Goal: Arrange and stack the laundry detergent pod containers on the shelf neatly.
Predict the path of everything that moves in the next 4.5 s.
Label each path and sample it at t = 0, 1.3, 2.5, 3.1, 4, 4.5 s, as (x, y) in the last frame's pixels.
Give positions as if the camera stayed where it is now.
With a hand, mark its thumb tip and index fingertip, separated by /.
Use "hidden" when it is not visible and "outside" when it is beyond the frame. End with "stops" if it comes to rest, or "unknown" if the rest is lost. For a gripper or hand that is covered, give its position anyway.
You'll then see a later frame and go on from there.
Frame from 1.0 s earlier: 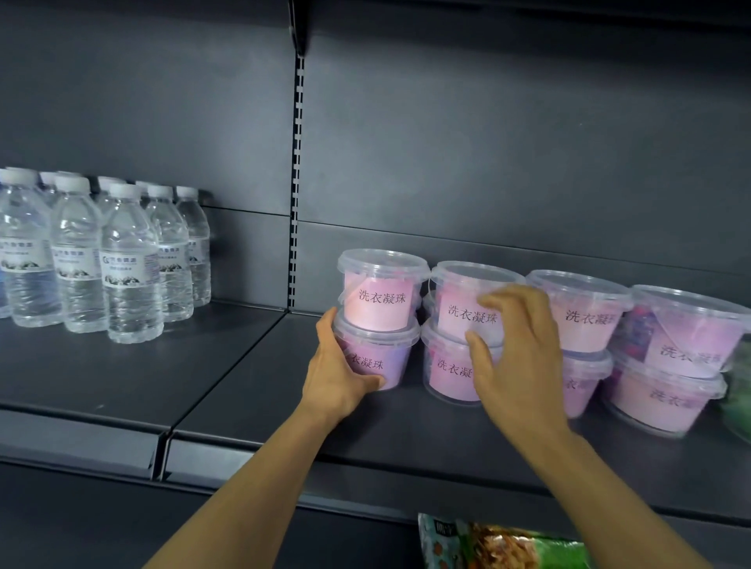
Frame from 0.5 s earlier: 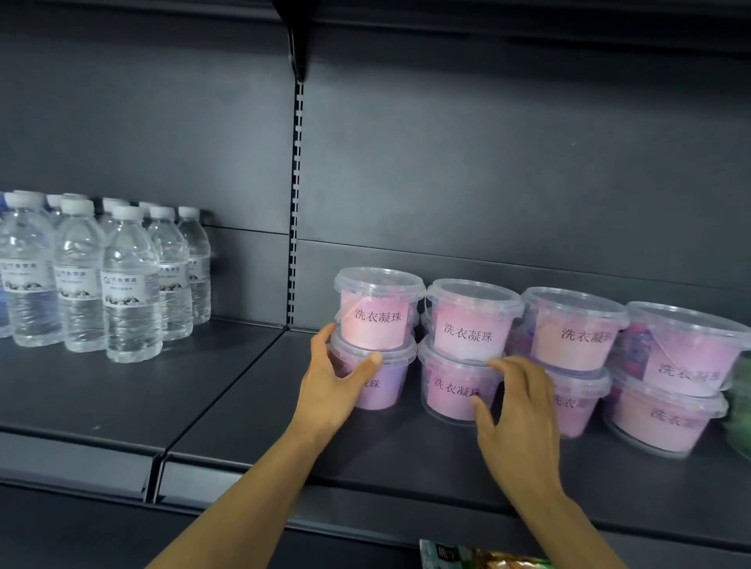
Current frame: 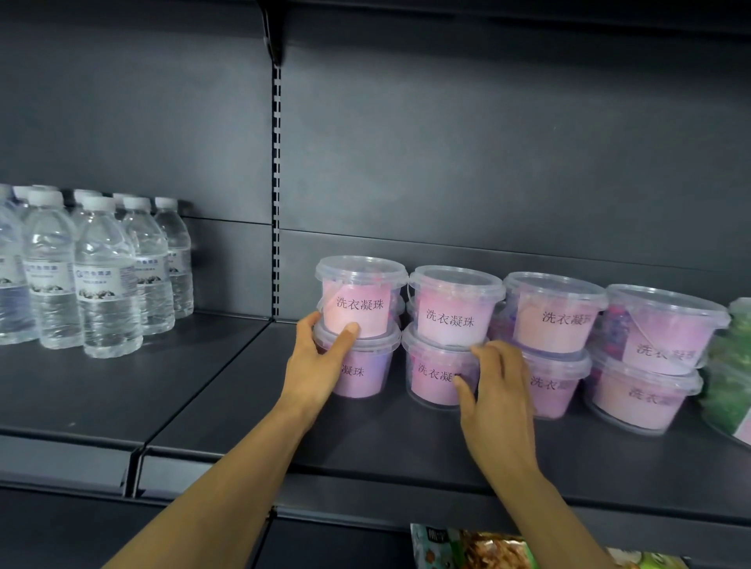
left hand: (354, 327)/(329, 312) (367, 379)/(324, 324) (365, 375)/(320, 322) (361, 373)/(322, 315) (507, 396)/(519, 327) (554, 402)/(570, 307)
right hand: (459, 387)/(473, 359) (389, 295)/(388, 283) (396, 298)/(395, 253) (462, 385)/(477, 345) (682, 426)/(703, 375) (666, 403)/(693, 367)

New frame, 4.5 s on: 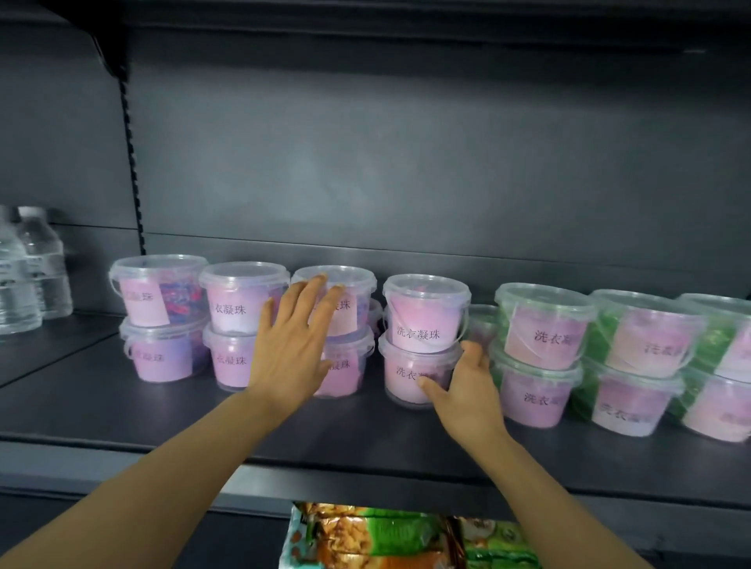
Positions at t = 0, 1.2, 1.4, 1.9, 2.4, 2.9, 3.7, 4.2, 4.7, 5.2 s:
pink-labeled tub of green pods: (535, 391) (535, 391) (535, 391) (534, 390) (528, 388) (516, 382) stops
pink-labeled tub of green pods: (543, 325) (543, 325) (543, 325) (543, 325) (540, 324) (525, 321) stops
pink-labeled tub of green pods: (628, 401) (628, 401) (628, 401) (619, 397) (609, 394) stops
pink-labeled tub of green pods: (643, 333) (643, 333) (643, 333) (643, 333) (642, 330) (630, 329) (622, 328) stops
left hand: (326, 381)/(331, 294) (359, 387)/(373, 315) (424, 415)/(433, 336) (555, 422)/(493, 342) (566, 403)/(491, 348) (552, 397)/(486, 356) (540, 394)/(475, 342) (719, 444)/(717, 378) outside/(676, 346) outside/(668, 356)
right hand: (422, 378)/(456, 346) (483, 399)/(516, 367) (588, 433)/(624, 397) (646, 423)/(689, 379) (605, 406)/(660, 358) (595, 404)/(650, 354) (677, 437)/(711, 385) outside outside outside

